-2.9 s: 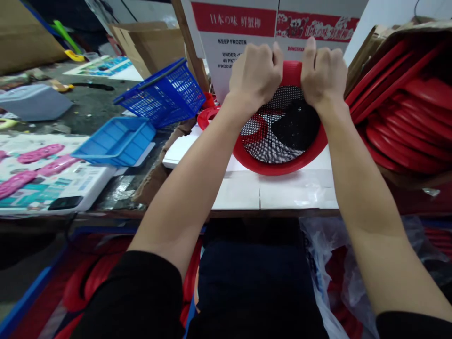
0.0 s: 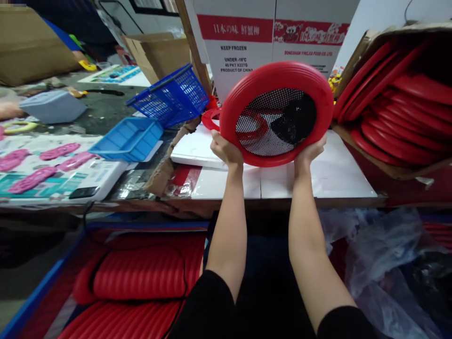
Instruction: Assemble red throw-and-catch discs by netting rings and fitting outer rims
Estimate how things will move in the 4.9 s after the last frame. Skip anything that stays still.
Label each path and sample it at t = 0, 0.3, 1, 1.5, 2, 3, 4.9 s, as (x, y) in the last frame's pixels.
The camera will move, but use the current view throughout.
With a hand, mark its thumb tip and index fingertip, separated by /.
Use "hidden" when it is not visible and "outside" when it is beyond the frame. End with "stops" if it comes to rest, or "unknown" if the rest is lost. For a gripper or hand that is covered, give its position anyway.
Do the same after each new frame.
red disc with black mesh center: (276, 116) (272, 114) (266, 103) (299, 102) (288, 106) (270, 100) (271, 116)
left hand: (213, 119)/(233, 133) (208, 144)/(225, 138) (216, 147)/(224, 138) (226, 146)/(237, 130) (213, 155)/(220, 128) (272, 166)/(282, 154) (274, 84)/(261, 85)
right hand: (328, 134)/(313, 130) (326, 133)/(311, 128) (323, 137)/(308, 124) (308, 149)/(302, 134) (297, 154)/(290, 139) (310, 130)/(297, 130) (322, 8)/(301, 70)

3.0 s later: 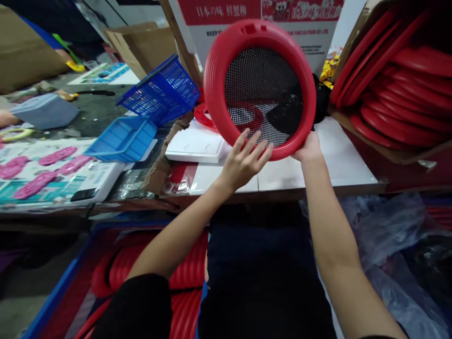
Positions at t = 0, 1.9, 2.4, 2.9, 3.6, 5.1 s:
red disc with black mesh center: (259, 90) (258, 107) (255, 103) (235, 122) (248, 174) (256, 167)
left hand: (266, 160)/(275, 146) (256, 70)/(245, 73) (258, 16)/(250, 60) (164, 68)/(210, 95) (160, 181)/(214, 180) (193, 158)/(230, 163)
right hand: (305, 120)/(291, 120) outside/(286, 53) unknown

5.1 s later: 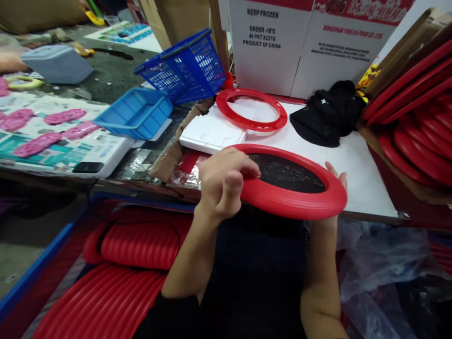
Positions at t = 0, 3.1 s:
red disc with black mesh center: (282, 181) (242, 227)
left hand: (235, 177)/(263, 178) (181, 221)/(187, 204)
right hand: (347, 175)/(326, 169) (303, 201)/(290, 165)

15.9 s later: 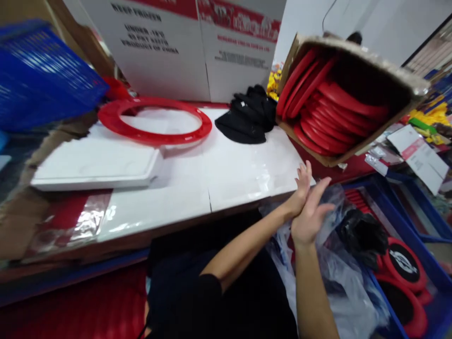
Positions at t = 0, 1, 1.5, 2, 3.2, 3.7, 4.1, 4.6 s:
thin red plastic ring: (155, 121) (155, 121) (155, 121) (155, 121) (155, 121) (226, 166) (222, 171) (215, 178)
black mesh piece with white logo: hidden hidden hidden (243, 125) (264, 171) (249, 173) (233, 174) (224, 177)

